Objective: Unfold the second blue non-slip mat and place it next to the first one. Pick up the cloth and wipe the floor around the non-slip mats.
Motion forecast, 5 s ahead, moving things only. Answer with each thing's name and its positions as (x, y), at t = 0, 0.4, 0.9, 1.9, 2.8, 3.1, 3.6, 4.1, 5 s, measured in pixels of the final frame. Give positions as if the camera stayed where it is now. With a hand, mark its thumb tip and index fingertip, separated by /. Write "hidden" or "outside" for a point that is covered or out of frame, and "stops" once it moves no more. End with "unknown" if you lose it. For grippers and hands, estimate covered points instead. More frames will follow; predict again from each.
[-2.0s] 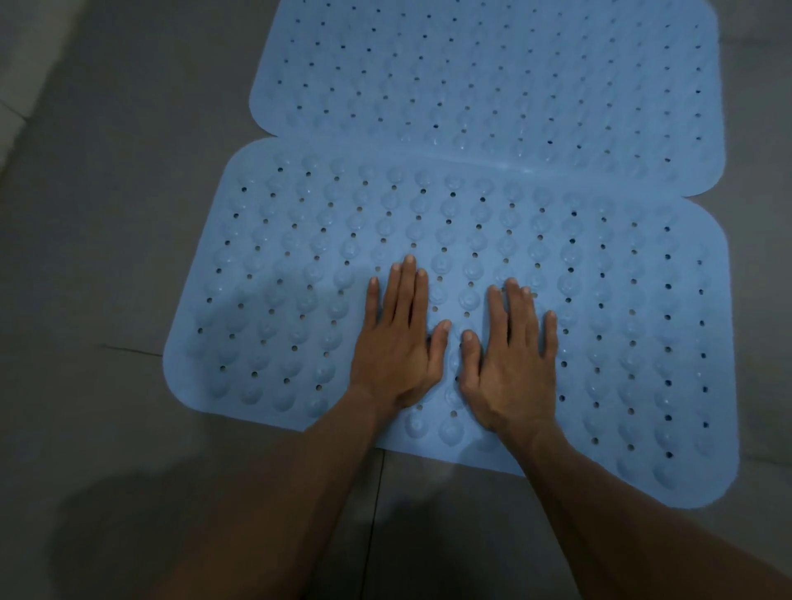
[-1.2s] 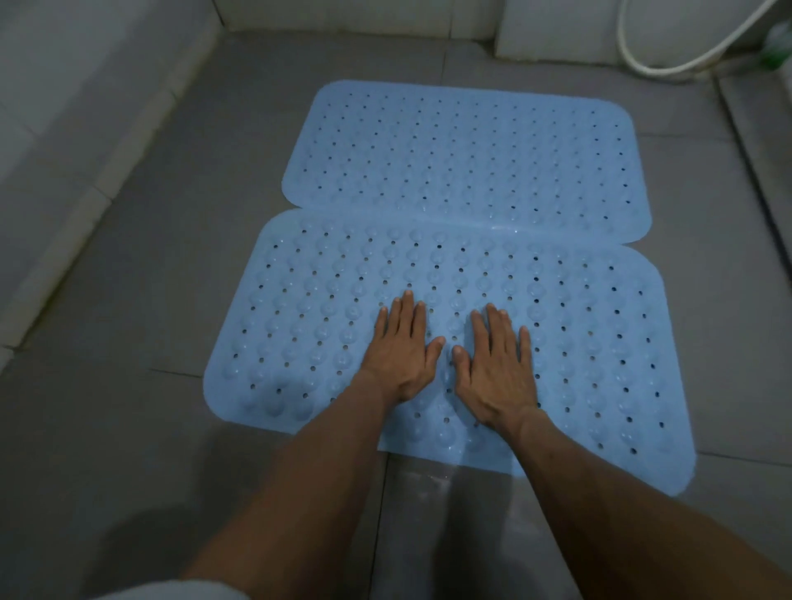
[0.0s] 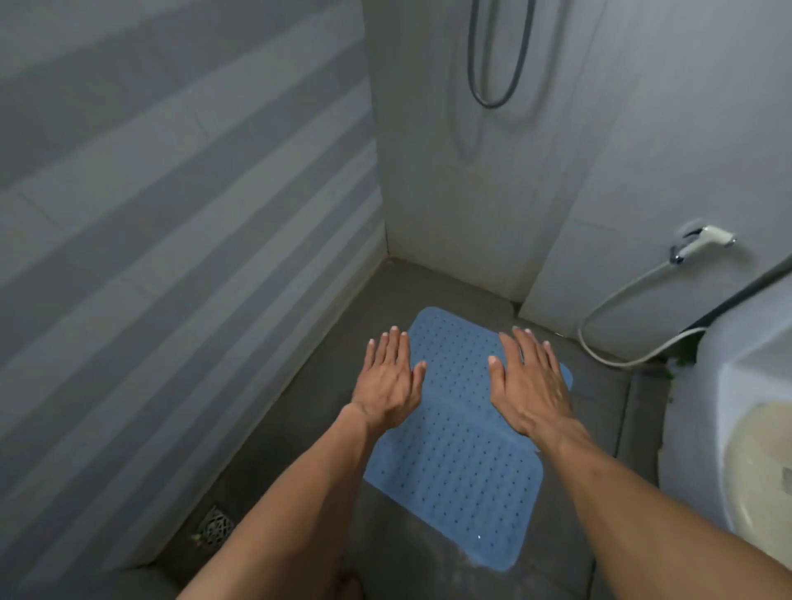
gray-brown cloth: hidden hidden hidden hidden outside (88, 262) (270, 267) (311, 361) (334, 410)
left hand: (421, 359)/(401, 330) (264, 291)/(241, 258) outside unknown
right hand: (496, 356)/(505, 334) (356, 268)/(372, 241) outside/(3, 235) unknown

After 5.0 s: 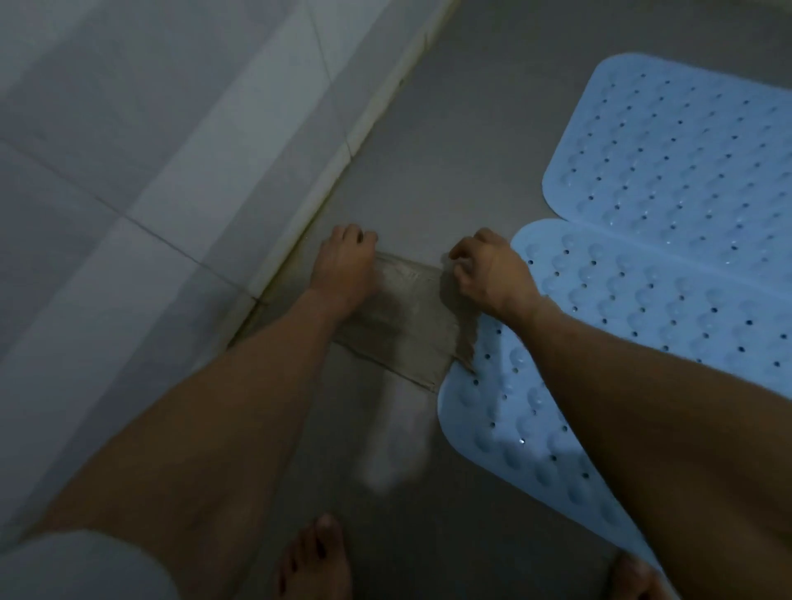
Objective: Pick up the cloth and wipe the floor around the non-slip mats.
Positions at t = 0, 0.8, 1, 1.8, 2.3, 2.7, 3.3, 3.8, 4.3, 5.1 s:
gray-brown cloth: (406, 317) (410, 277) (430, 246) (486, 112) (492, 66) (494, 44) (588, 18) (694, 37) outside outside
left hand: (359, 268)/(364, 243) (394, 264)/(376, 226) (416, 231)/(397, 196) (477, 97)/(462, 71) (484, 52)/(470, 33) (483, 31)/(472, 10) (580, 2)/outside (686, 19)/(651, 9) outside/(778, 46) outside
right hand: (460, 263)/(458, 254) (426, 280)/(457, 246) (443, 249)/(473, 218) (505, 106)/(532, 82) (505, 69)/(532, 46) (503, 49)/(532, 28) (609, 12)/outside (718, 32)/(736, 12) outside outside

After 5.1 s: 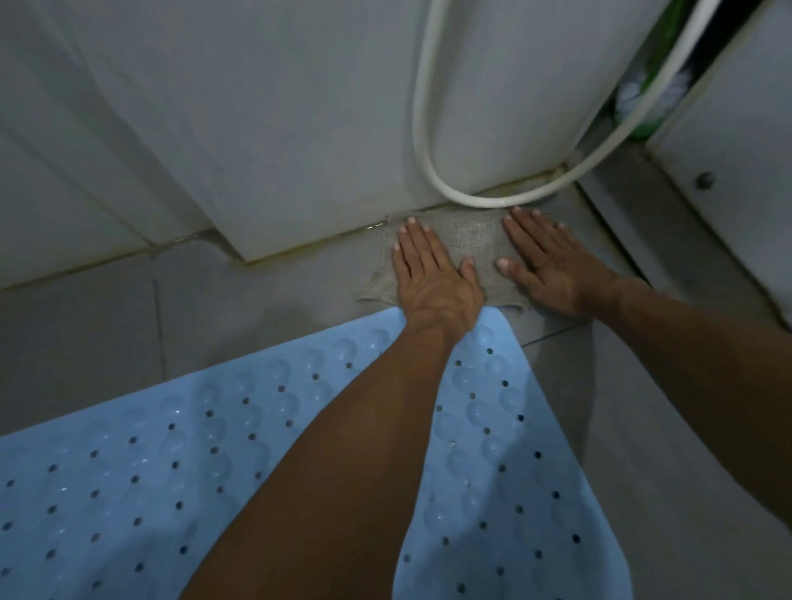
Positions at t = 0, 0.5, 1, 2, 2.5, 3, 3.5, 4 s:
gray-brown cloth: (468, 250) (555, 302) (634, 433) (681, 530) (674, 520) outside outside outside
left hand: (463, 259)/(420, 227) (543, 300)/(506, 257) (627, 445)/(580, 383) (673, 543)/(623, 465) (667, 532)/(618, 459) outside/(671, 525) outside outside
right hand: (501, 261)/(508, 217) (583, 312)/(595, 267) (677, 468)/(691, 401) (739, 577)/(746, 492) (726, 571)/(738, 486) outside outside outside

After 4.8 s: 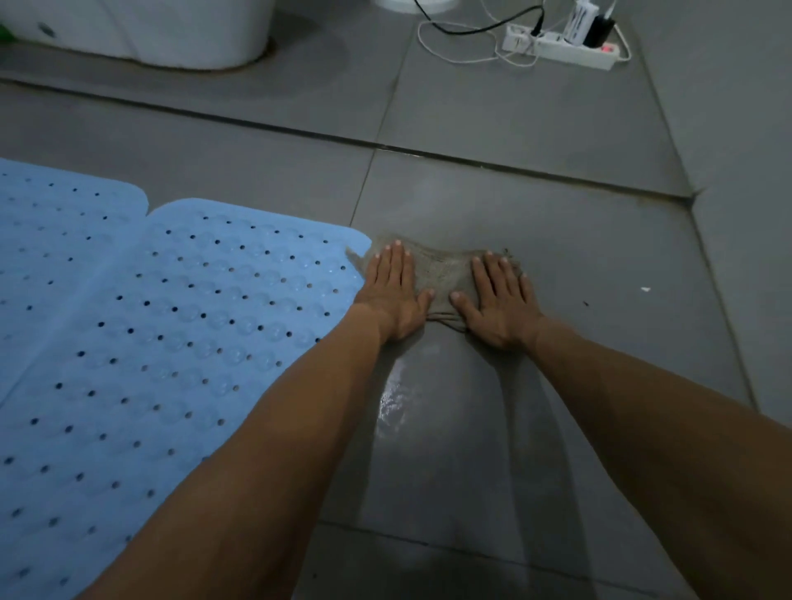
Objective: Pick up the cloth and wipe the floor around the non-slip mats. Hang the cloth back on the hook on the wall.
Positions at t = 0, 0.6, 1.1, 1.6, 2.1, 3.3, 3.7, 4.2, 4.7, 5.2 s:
gray-brown cloth: (441, 283) (431, 369) (412, 461) (429, 491) (515, 338) hidden hidden hidden hidden hidden
left hand: (430, 287)/(405, 250) (418, 387)/(383, 340) (401, 499)/(361, 439) (370, 456)/(356, 433) (328, 355)/(337, 333) unknown
right hand: (455, 294)/(476, 261) (443, 385)/(467, 333) (430, 475)/(447, 404) (464, 455)/(456, 455) (669, 287)/(582, 283) unknown

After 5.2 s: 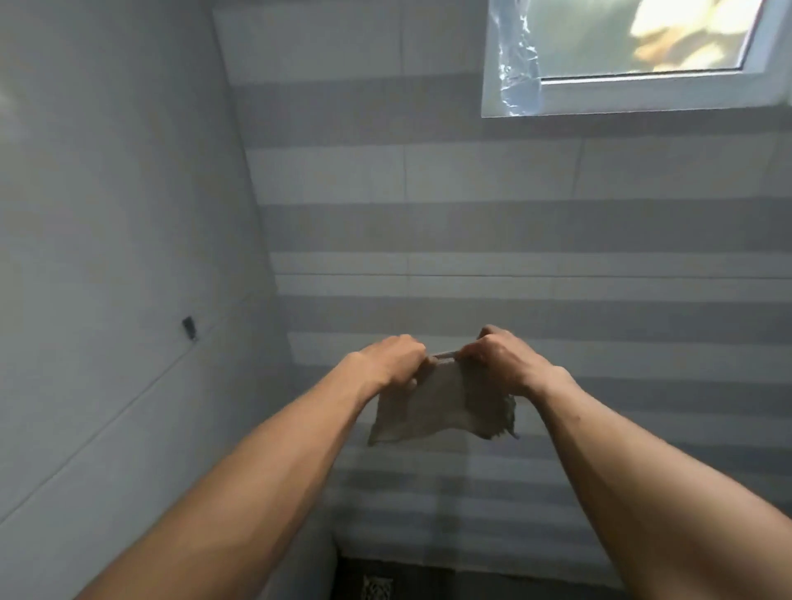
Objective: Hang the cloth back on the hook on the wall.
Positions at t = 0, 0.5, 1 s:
gray-brown cloth: (443, 400) (227, 377) (242, 367)
left hand: (405, 382)/(413, 376) (216, 368)/(214, 349) (202, 362)/(209, 353)
right hand: (467, 357)/(456, 354) (229, 335)/(225, 338) (245, 335)/(223, 327)

